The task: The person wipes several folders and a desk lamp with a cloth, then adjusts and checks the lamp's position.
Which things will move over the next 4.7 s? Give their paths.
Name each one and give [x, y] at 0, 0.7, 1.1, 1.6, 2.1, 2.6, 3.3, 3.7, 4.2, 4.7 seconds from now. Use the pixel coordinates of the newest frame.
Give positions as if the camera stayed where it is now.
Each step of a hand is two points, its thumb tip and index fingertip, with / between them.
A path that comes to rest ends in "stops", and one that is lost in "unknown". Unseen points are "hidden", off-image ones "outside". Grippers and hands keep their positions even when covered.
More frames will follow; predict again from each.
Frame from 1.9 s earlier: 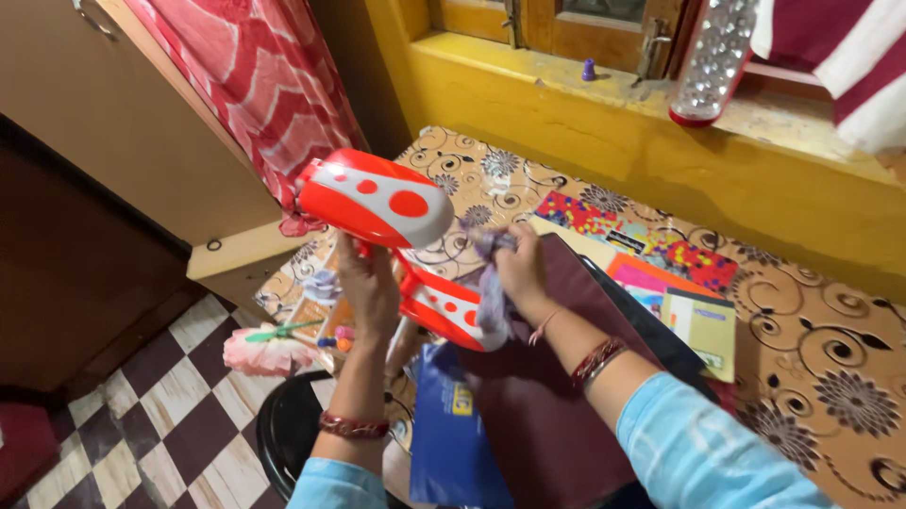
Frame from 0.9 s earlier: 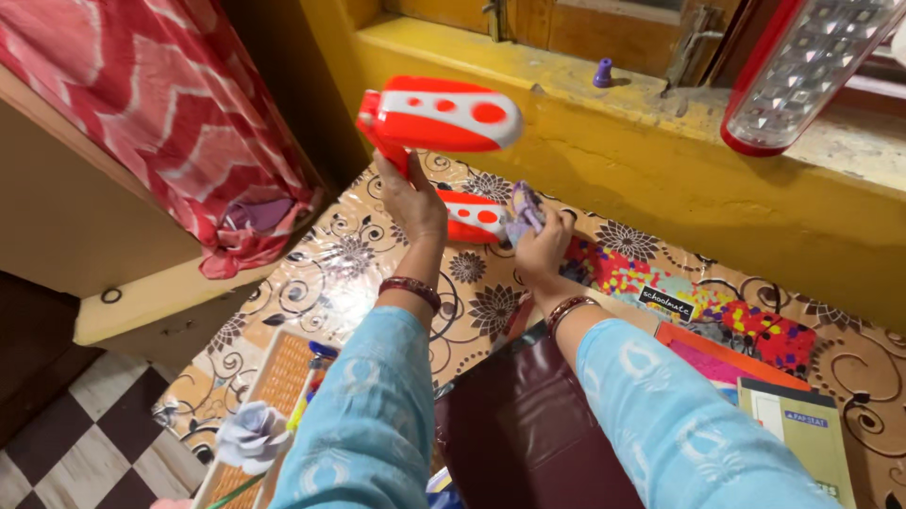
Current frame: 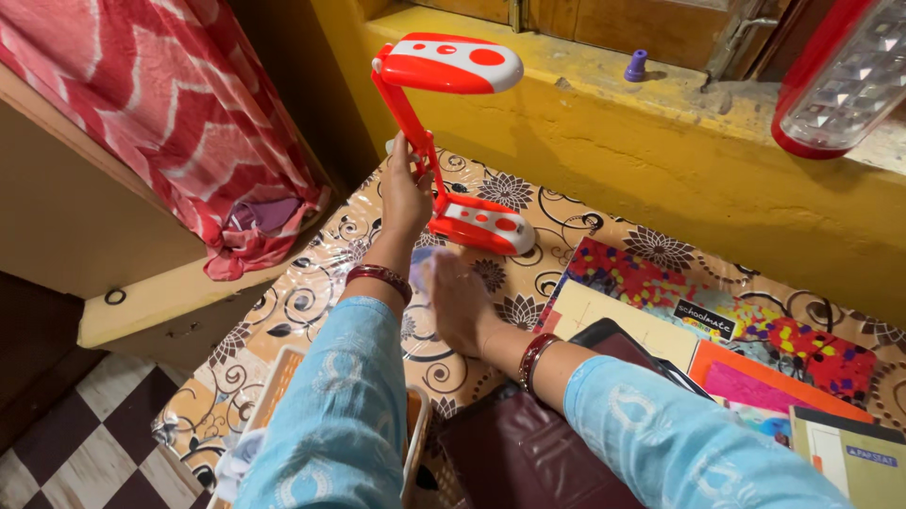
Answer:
red and white desk lamp: [428, 148] [430, 143] [423, 147] [423, 135] [418, 140] [432, 137] [427, 133] [423, 131] stops
lilac cloth: [423, 269] [348, 245] [450, 278] [503, 224] [466, 248] [487, 226] [481, 229] [478, 202] [483, 219] [444, 232]
left hand: [423, 177]/[409, 124] [428, 167]/[416, 119] [421, 176]/[408, 133] [479, 220]/[437, 199] [438, 232]/[425, 218] [450, 249]/[417, 205] [441, 252]/[418, 203] [440, 249]/[413, 200] [437, 248]/[416, 198] [424, 244]/[414, 196]
right hand: [448, 298]/[440, 261] [369, 290]/[369, 252] [476, 281]/[475, 284] [494, 221]/[500, 195] [455, 264]/[465, 240] [488, 241]/[500, 210] [488, 242]/[477, 245] [478, 231]/[477, 209] [487, 233]/[497, 221] [450, 254]/[455, 221]

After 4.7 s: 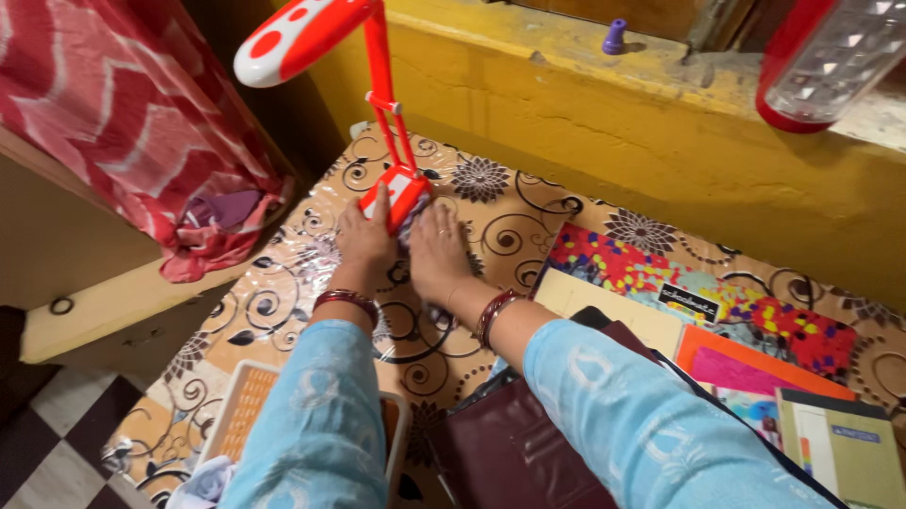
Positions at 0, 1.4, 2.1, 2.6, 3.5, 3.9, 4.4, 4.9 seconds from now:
red and white desk lamp: [385, 107] [379, 104] [382, 132] stops
lilac cloth: [415, 222] hidden [499, 341] outside outside [631, 499] outside outside
maroon folder: [517, 445] [517, 445] [517, 445] outside outside outside outside outside
left hand: [395, 236]/[382, 184] [394, 239]/[382, 182] [472, 323]/[508, 331] outside outside outside outside outside
right hand: [422, 245]/[426, 210] [423, 317]/[390, 290] [526, 416]/[511, 360] outside outside outside/[627, 484] outside outside

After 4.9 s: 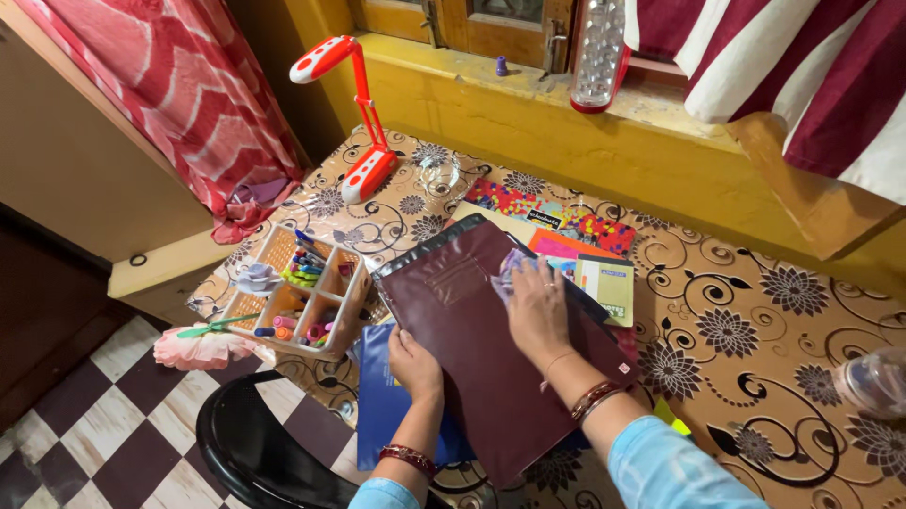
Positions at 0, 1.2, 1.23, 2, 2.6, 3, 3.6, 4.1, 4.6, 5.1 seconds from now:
lilac cloth: [512, 273] [454, 262] [459, 254] [413, 313] [460, 302] [457, 247] [430, 211] [436, 216] [466, 233] [494, 248]
maroon folder: [495, 346] [490, 349] [490, 347] [505, 337] [496, 349] [492, 339] [467, 319] [472, 324] [503, 345] [526, 364]
stack of colourful notebooks: [549, 233] [549, 233] [549, 233] [549, 233] [549, 233] [549, 233] [549, 233] [558, 234] [594, 261] [624, 282]
left hand: [403, 332]/[399, 325] [420, 327]/[395, 324] [419, 327]/[396, 323] [395, 332]/[404, 323] [427, 328]/[400, 324] [423, 294]/[395, 287] [417, 277]/[390, 274] [421, 282]/[395, 277] [437, 303]/[416, 292] [457, 330]/[431, 315]
right hand: [510, 295]/[516, 266] [452, 283]/[447, 261] [457, 275]/[453, 253] [430, 344]/[408, 319] [467, 324]/[463, 289] [468, 261]/[466, 232] [422, 213]/[439, 205] [430, 221]/[448, 213] [458, 240]/[474, 229] [485, 257]/[499, 237]

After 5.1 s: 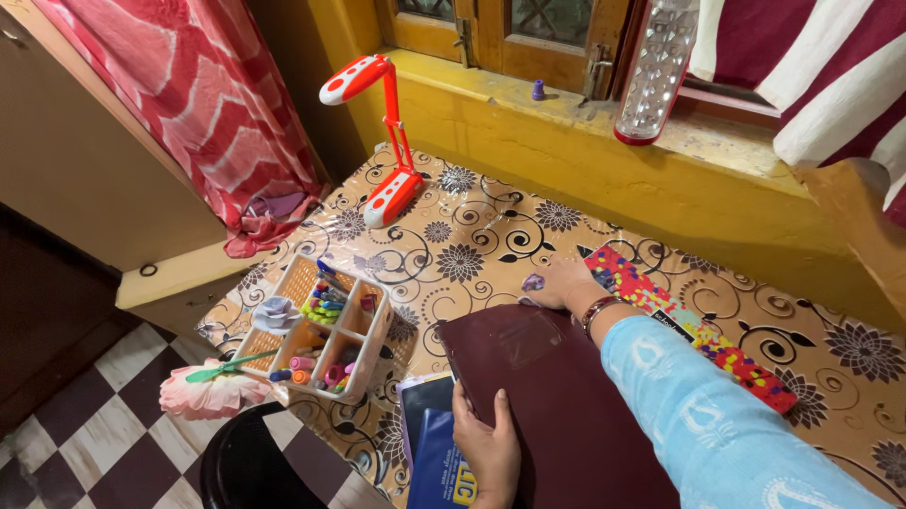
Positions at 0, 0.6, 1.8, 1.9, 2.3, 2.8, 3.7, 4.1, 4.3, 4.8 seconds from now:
lilac cloth: [534, 286] [491, 340] [560, 398] [606, 369] [659, 340] [636, 245] [570, 215] [566, 211] [563, 208] [548, 309]
maroon folder: [566, 417] [558, 398] [558, 399] [557, 402] [535, 366] [497, 251] [485, 223] stops
black folder: [628, 354] [628, 354] [628, 354] [628, 354] [628, 354] [628, 354] [628, 354] [628, 354] [628, 354] [566, 394]
left hand: [500, 391]/[470, 371] [473, 387]/[446, 376] [475, 382]/[451, 378] [477, 386]/[451, 379] [451, 357]/[430, 350] [434, 254]/[418, 260] [465, 249]/[423, 242] [467, 252]/[419, 247] [472, 254]/[418, 247] [486, 332]/[446, 306]
right hand: [524, 296]/[540, 272] [501, 356]/[492, 325] [568, 449]/[545, 396] [604, 411]/[596, 367] [641, 359]/[667, 339] [613, 252]/[629, 246] [556, 236]/[584, 210] [554, 236]/[577, 205] [561, 232]/[568, 196] [529, 331]/[553, 284]

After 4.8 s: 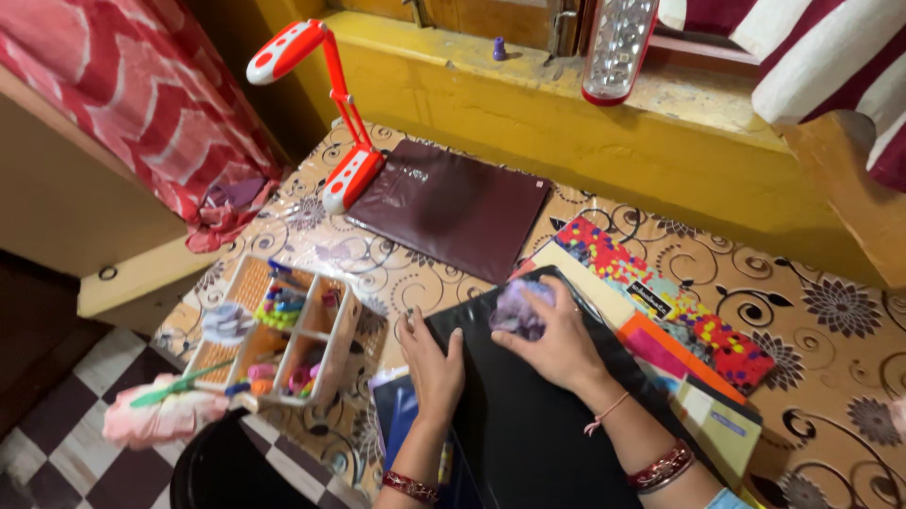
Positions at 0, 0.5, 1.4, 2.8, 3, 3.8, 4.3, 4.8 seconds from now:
lilac cloth: [520, 308] [459, 340] [556, 413] [522, 462] [580, 416] [522, 436] [524, 423] [513, 417]
black folder: [538, 410] [559, 431] [564, 424] [554, 401] [555, 406] [560, 388] [560, 396] [564, 400]
left hand: [459, 332]/[413, 308] [456, 404]/[407, 382] [444, 417]/[427, 390] [500, 451]/[439, 405] [493, 449]/[441, 410] [454, 426]/[459, 402] [456, 433]/[462, 411] [456, 434]/[473, 410]
right hand: [500, 334]/[524, 279] [464, 371]/[468, 338] [554, 445]/[566, 401] outside/[521, 451] [592, 461]/[582, 415] [534, 480]/[505, 437] [514, 455]/[520, 400] [504, 455]/[502, 401]

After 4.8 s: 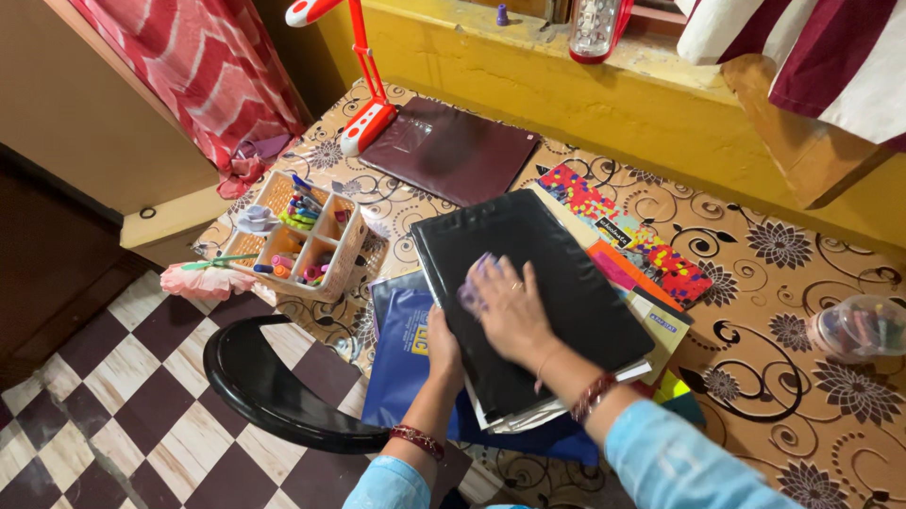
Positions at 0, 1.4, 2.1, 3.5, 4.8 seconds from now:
lilac cloth: [480, 281] [479, 290] [462, 306] [485, 245] [534, 288]
black folder: [529, 303] [538, 285] [534, 291] [511, 314] [529, 316]
left hand: [438, 307]/[453, 294] [456, 315]/[430, 285] [435, 304]/[461, 299] [485, 325]/[463, 304] [480, 326]/[467, 316]
right hand: [472, 307]/[472, 271] [468, 331]/[482, 277] [467, 321]/[474, 311] [497, 264]/[487, 241] [552, 320]/[549, 283]

